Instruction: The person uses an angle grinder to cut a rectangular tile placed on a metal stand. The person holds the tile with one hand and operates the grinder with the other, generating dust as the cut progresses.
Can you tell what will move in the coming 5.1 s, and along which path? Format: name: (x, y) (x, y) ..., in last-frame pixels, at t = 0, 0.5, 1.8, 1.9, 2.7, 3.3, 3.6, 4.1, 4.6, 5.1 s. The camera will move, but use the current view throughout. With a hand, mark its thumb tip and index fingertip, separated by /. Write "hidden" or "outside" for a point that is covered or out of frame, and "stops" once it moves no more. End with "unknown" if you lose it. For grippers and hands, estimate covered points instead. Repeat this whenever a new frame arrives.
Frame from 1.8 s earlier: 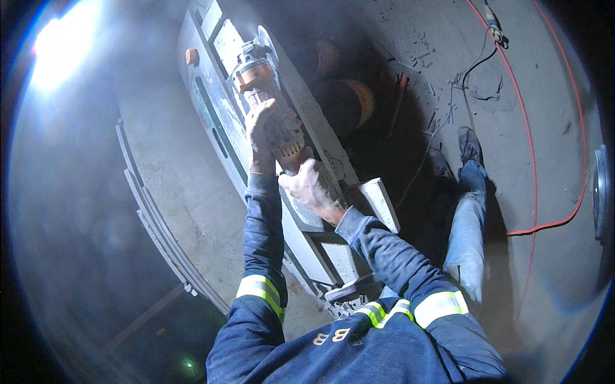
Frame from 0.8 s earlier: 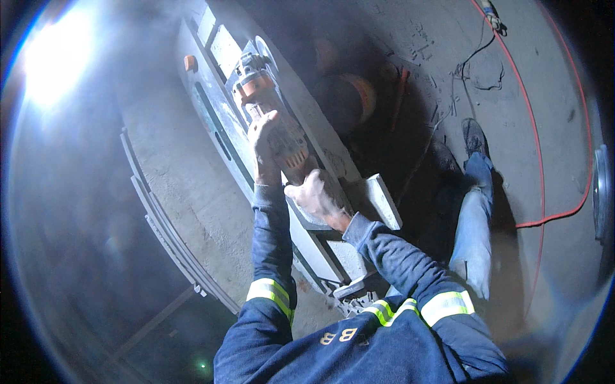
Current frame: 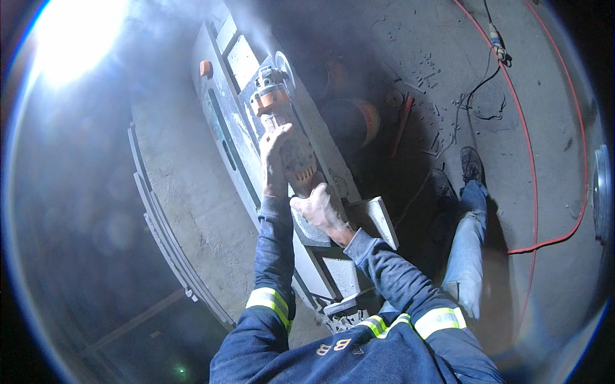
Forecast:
orange and grey angle grinder: (287, 135) (284, 124) (279, 108) (280, 107) (276, 116) (281, 127) stops
left hand: (284, 130)/(288, 126) (280, 118)/(283, 114) (270, 102)/(276, 98) (270, 101)/(277, 97) (271, 118)/(278, 113) (275, 125)/(283, 118) stops
right hand: (292, 199)/(309, 198) (290, 189)/(304, 189) (281, 171)/(292, 175) (281, 170)/(292, 174) (281, 175)/(295, 175) (287, 189)/(302, 188) (292, 195)/(307, 194) (290, 192)/(307, 191) stops

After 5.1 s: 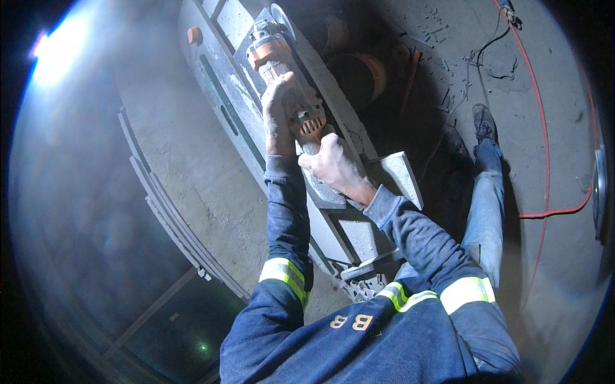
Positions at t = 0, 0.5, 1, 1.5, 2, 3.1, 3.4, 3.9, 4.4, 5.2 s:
left hand: (281, 81)/(290, 76) (282, 83)/(290, 78) (277, 80)/(286, 73) (283, 86)/(294, 80) (278, 81)/(289, 72) (280, 83)/(289, 76) (280, 80)/(288, 74) (285, 88)/(294, 82) (279, 85)/(292, 77) (288, 98)/(300, 92)
right hand: (304, 157)/(318, 148) (303, 161)/(316, 156) (302, 156)/(318, 152) (305, 165)/(322, 157) (301, 154)/(315, 152) (300, 157)/(316, 154) (301, 158)/(317, 148) (308, 169)/(321, 164) (296, 158)/(313, 150) (306, 162)/(318, 159)

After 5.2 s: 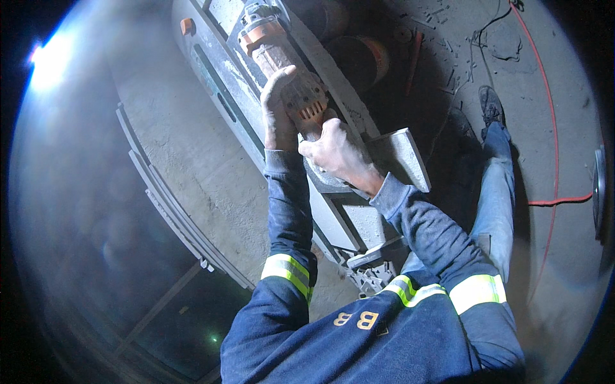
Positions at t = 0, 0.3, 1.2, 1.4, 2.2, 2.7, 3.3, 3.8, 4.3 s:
right hand: (304, 144)/(318, 141) (299, 138)/(314, 141) (306, 145)/(320, 144) (303, 139)/(316, 141) (307, 151)/(323, 154) (304, 142)/(315, 137) (307, 147)/(316, 148) (307, 155)/(326, 150) (302, 148)/(318, 147)

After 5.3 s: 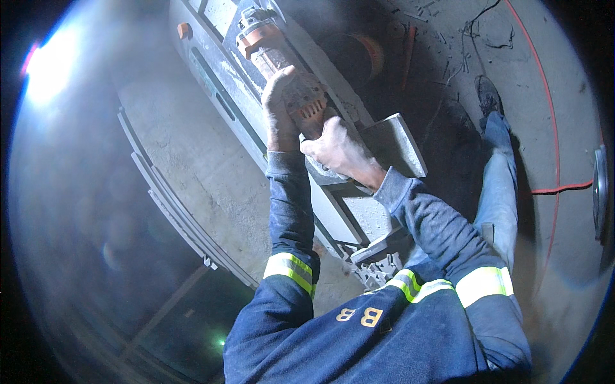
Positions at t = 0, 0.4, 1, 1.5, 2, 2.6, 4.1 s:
right hand: (306, 146)/(322, 148) (301, 135)/(317, 139) (303, 143)/(321, 144) (311, 146)/(323, 150) (303, 135)/(317, 135) (308, 147)/(324, 151) (305, 140)/(321, 140)

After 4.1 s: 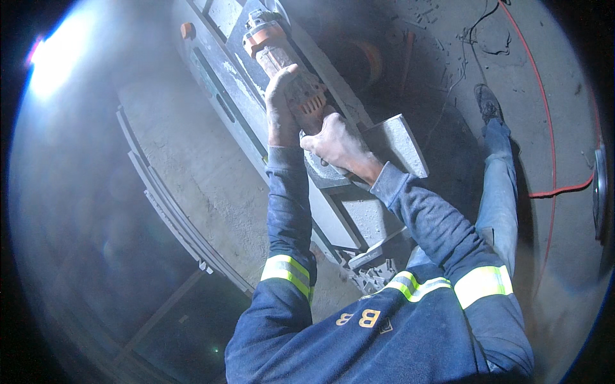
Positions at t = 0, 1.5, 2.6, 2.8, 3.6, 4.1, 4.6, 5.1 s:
right hand: (306, 141)/(321, 141) (314, 152)/(328, 153) (314, 152)/(329, 148) (309, 143)/(322, 145) (311, 151)/(327, 148) (308, 147)/(323, 144) (312, 154)/(328, 149) (307, 145)/(324, 146)

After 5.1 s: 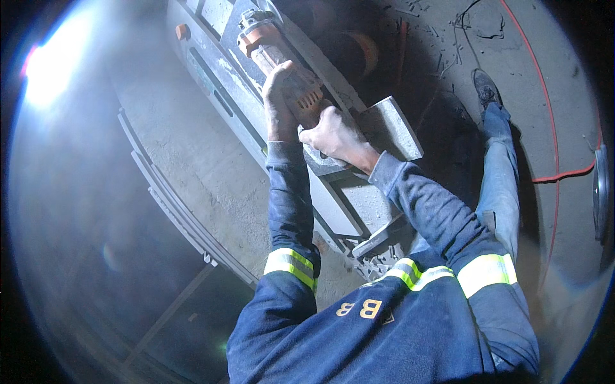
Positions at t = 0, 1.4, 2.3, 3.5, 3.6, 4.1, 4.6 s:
orange and grey angle grinder: (283, 68) (289, 75) (287, 75) (290, 79) (289, 77) (283, 69) (281, 72)
left hand: (281, 71)/(291, 65) (288, 79)/(297, 73) (287, 78)/(295, 71) (290, 82)/(299, 76) (288, 81)/(296, 75) (282, 70)/(291, 64) (272, 60)/(280, 55)
right hand: (302, 133)/(319, 133) (313, 146)/(329, 143) (309, 145)/(324, 137) (314, 149)/(325, 148) (312, 147)/(324, 147) (302, 135)/(320, 125) (304, 136)/(317, 134)

